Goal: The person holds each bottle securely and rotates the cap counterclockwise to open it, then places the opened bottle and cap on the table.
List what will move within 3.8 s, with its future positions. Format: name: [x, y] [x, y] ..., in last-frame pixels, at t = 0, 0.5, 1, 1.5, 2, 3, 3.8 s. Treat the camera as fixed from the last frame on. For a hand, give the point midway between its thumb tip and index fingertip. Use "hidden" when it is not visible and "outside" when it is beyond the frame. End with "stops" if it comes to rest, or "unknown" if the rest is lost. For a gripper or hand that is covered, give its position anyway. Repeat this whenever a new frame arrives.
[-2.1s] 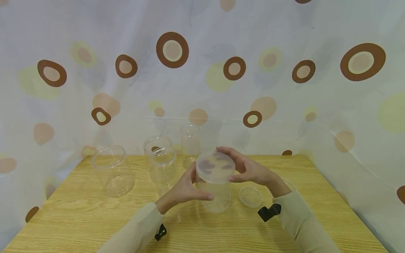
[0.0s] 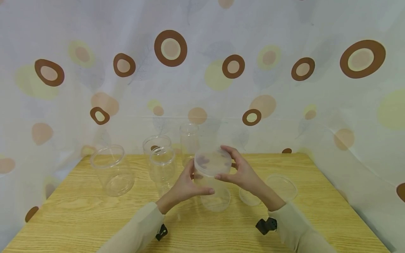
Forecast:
wide clear plastic jar: [212, 181] [214, 183] [214, 183] [211, 178] [214, 166] [233, 165] [238, 170]
translucent round jar lid: [213, 162] [215, 165] [217, 157] [238, 146] [249, 145] [261, 154] [259, 161]
left hand: [214, 170] [215, 173] [216, 174] [213, 168] [216, 158] [236, 159] [240, 163]
right hand: [222, 159] [224, 160] [227, 153] [245, 145] [258, 144] [265, 151] [262, 158]

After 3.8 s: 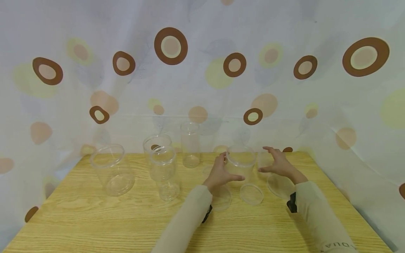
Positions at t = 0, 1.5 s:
translucent round jar lid: [260, 160] [255, 168]
right hand: [263, 157] [258, 164]

